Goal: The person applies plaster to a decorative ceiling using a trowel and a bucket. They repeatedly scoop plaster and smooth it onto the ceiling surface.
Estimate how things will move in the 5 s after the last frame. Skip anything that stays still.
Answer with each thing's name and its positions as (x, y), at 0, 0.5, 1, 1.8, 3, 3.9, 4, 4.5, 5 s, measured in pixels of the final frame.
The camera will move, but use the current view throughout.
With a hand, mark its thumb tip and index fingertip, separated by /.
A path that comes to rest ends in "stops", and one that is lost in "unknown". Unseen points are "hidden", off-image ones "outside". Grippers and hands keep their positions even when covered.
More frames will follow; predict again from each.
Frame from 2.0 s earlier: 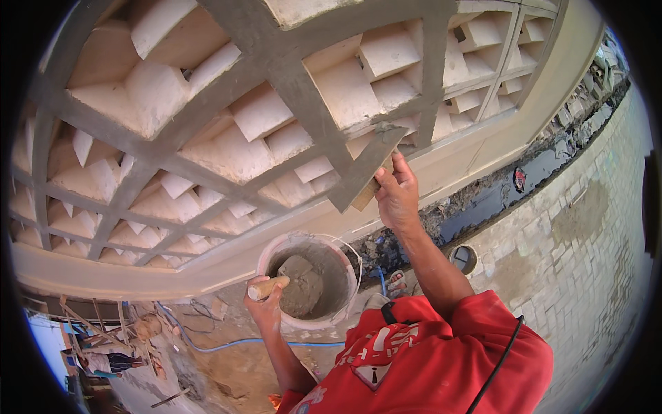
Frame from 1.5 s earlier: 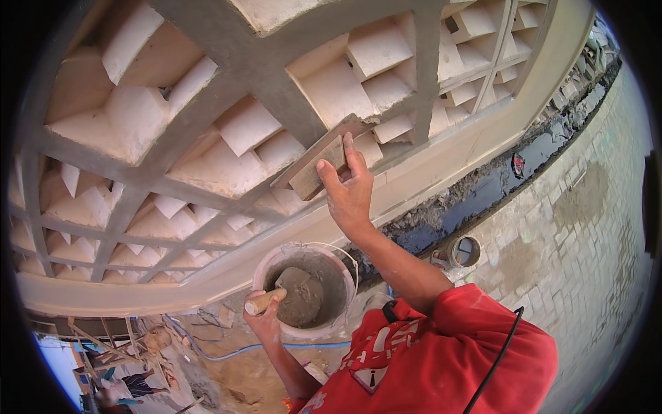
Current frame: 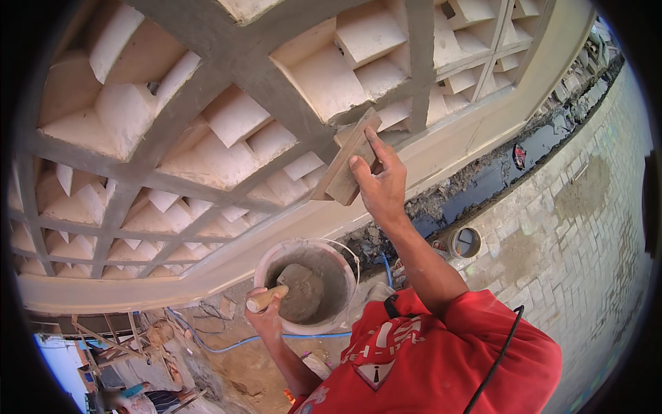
rectangular steel finishing trowel: (348, 158) (331, 179) (327, 201) (325, 150) (304, 189) (400, 137) (399, 136) (380, 145) (365, 156)
left hand: (277, 296)/(265, 291) (282, 292)/(270, 287) (284, 297)/(272, 292) (283, 302)/(272, 298) (287, 301)/(275, 295) (293, 297)/(280, 291) stops
right hand: (355, 160)/(367, 132) (340, 175)/(349, 146) (335, 193)/(331, 165) (321, 162)/(338, 130) (318, 187)/(324, 159) (409, 126)/(397, 113) (408, 125)/(395, 113) (389, 135)/(375, 122) (374, 143)/(358, 133)

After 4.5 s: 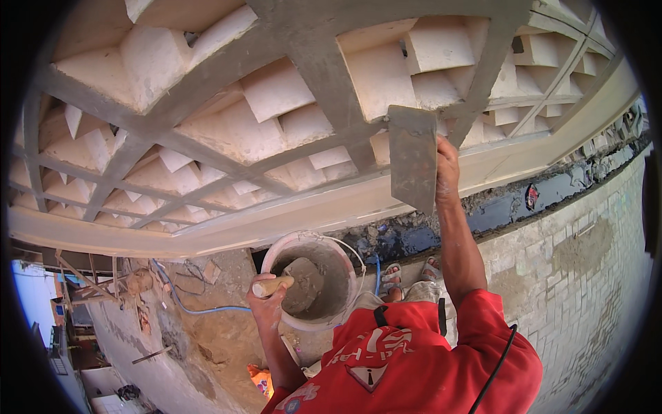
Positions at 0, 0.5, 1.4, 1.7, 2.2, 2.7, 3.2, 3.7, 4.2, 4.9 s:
rectangular steel finishing trowel: (413, 157) (394, 164) (451, 188) (451, 217) (468, 291) (458, 283) (451, 278) (471, 267) (380, 172) (340, 147)
pink plaster bucket: (308, 280) (309, 281) (316, 280) (331, 273) (380, 275) (363, 287) (354, 300) (358, 292) (325, 280) (312, 289)
wooden-handled scooping trowel: (290, 279) (290, 280) (297, 276) (314, 269) (362, 272) (351, 289) (343, 304) (341, 299) (310, 285) (295, 295)
left hand: (284, 285)/(272, 277) (284, 285)/(274, 277) (290, 281)/(280, 272) (308, 272)/(299, 262) (354, 275)/(348, 264) (344, 300)/(331, 293) (338, 311)/(326, 307) (329, 305)/(318, 300) (306, 293)/(295, 289) (287, 303)/(276, 298)
right hand: (424, 150)/(413, 133) (407, 154)/(393, 139) (464, 184)/(451, 170) (466, 212)/(457, 200) (473, 291)/(468, 285) (463, 278)/(460, 279) (457, 275)/(456, 277) (483, 272)/(472, 264) (380, 183)/(407, 147) (329, 156)/(368, 134)

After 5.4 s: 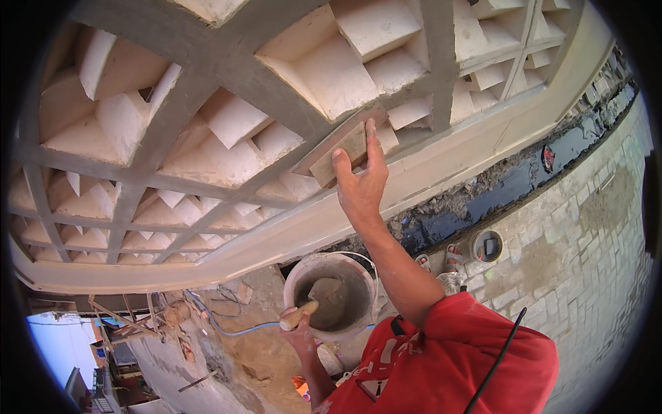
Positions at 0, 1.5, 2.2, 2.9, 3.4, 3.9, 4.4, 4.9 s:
rectangular steel finishing trowel: (340, 147) (331, 160) (393, 139) (372, 133) (392, 139) (427, 125) (395, 134) (404, 127)
pink plaster bucket: (330, 296) (334, 286) (337, 281) (342, 274) (345, 274) (345, 271) (339, 275) (339, 277)
wooden-handled scooping trowel: (312, 304) (316, 290) (318, 286) (324, 278) (326, 276) (327, 275) (322, 279) (321, 282)
left hand: (307, 313)/(295, 309) (308, 298)/(297, 293) (311, 293)/(300, 287) (316, 286)/(303, 279) (319, 284)/(307, 276) (319, 282)/(308, 275) (316, 286)/(306, 279) (314, 289)/(303, 283)
right hand: (337, 159)/(367, 127) (340, 167)/(361, 132) (399, 147)/(418, 116) (380, 145)/(397, 113) (400, 144)/(416, 110) (424, 132)/(439, 103) (392, 142)/(413, 109) (407, 135)/(428, 107)

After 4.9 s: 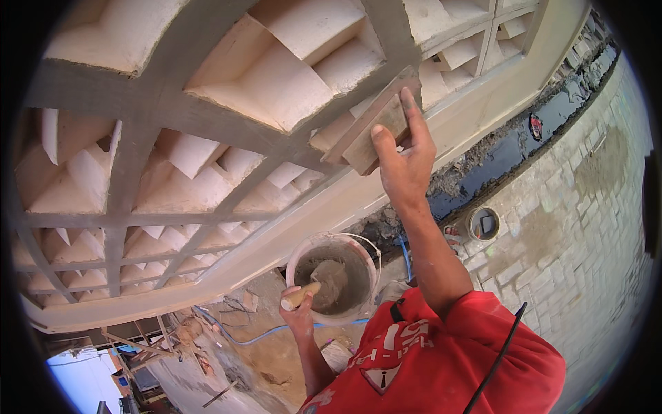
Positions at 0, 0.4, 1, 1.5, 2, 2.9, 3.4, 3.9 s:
rectangular steel finishing trowel: (373, 122) (289, 175) (301, 197) (316, 192) (327, 187) (327, 178) (319, 176) (315, 147)
pink plaster bucket: (332, 278) (327, 288) (327, 294) stops
wooden-handled scooping trowel: (316, 286) (311, 293) (312, 302) stops
left hand: (309, 294)/(297, 288) (306, 301)/(294, 297) (307, 309)/(295, 306) (307, 310)/(295, 307) (308, 312)/(297, 309) (311, 311)/(299, 306) (312, 309)/(300, 305) (305, 309)/(294, 305)
right hand: (376, 131)/(397, 96) (292, 187)/(310, 147) (305, 210)/(305, 174) (319, 206)/(310, 173) (332, 204)/(320, 174) (331, 192)/(316, 163) (324, 191)/(308, 159) (319, 176)/(309, 140)

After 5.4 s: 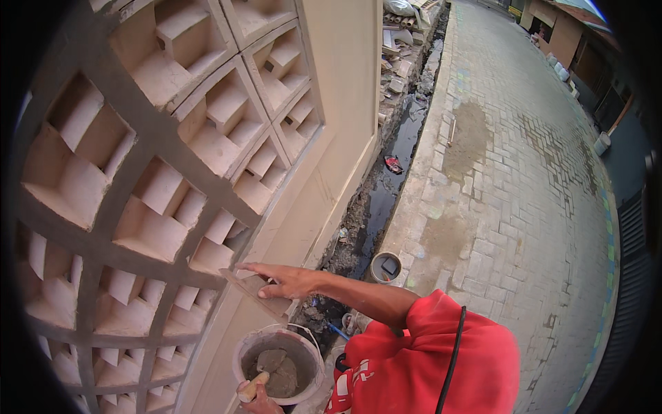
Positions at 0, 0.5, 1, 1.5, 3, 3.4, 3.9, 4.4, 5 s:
rectangular steel finishing trowel: (257, 291) (307, 304) (286, 301) (310, 296) (205, 273) (189, 272) (226, 261) (213, 299) (210, 304)
pink plaster bucket: (278, 365) (277, 337) (279, 326) (290, 318) (243, 393) (238, 388) (237, 387) (237, 391) (240, 391)
wooden-handled scooping trowel: (264, 376) (256, 347) (256, 331) (267, 319) (228, 396) stops
left hand: (257, 380)/(246, 377) (269, 349)/(252, 347) (269, 334)/(252, 330) (278, 318)/(261, 314) (228, 401)/(216, 398) stops
right hand: (263, 295)/(246, 266) (299, 298)/(300, 293) (280, 298)/(274, 296) (303, 294)/(299, 294) (208, 271)/(208, 249) (186, 269)/(191, 247) (224, 256)/(225, 234) (210, 293)/(205, 271) (207, 293)/(199, 274)

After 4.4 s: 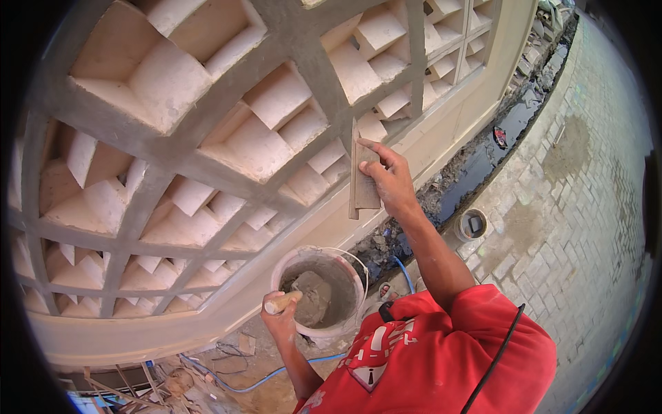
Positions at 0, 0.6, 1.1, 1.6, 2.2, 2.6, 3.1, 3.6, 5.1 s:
rectangular steel finishing trowel: (361, 172) (359, 174) (402, 110) (394, 119) (406, 126) (392, 116) (432, 95) (427, 94) (432, 115)
pink plaster bucket: (318, 293) (320, 295) (334, 286) (348, 284) (356, 278) (356, 272) (355, 270) (358, 269) (354, 263)
wooden-handled scooping trowel: (298, 295) (299, 295) (313, 289) (327, 287) (337, 281) (338, 276) (338, 271) (340, 271) (336, 265)
left hand: (294, 300)/(282, 294) (296, 301)/(284, 295) (311, 295)/(298, 288) (325, 293)/(312, 287) (336, 286)/(323, 281) (338, 282)/(326, 277) (339, 278)/(328, 272) (342, 276)/(331, 270) (338, 269)/(326, 263)
right hand: (366, 162)/(361, 140) (366, 160)/(355, 140) (407, 123)/(407, 94) (403, 132)/(396, 109) (411, 134)/(407, 110) (397, 130)/(392, 107) (436, 91)/(426, 80) (424, 82)/(409, 74) (436, 108)/(423, 92)

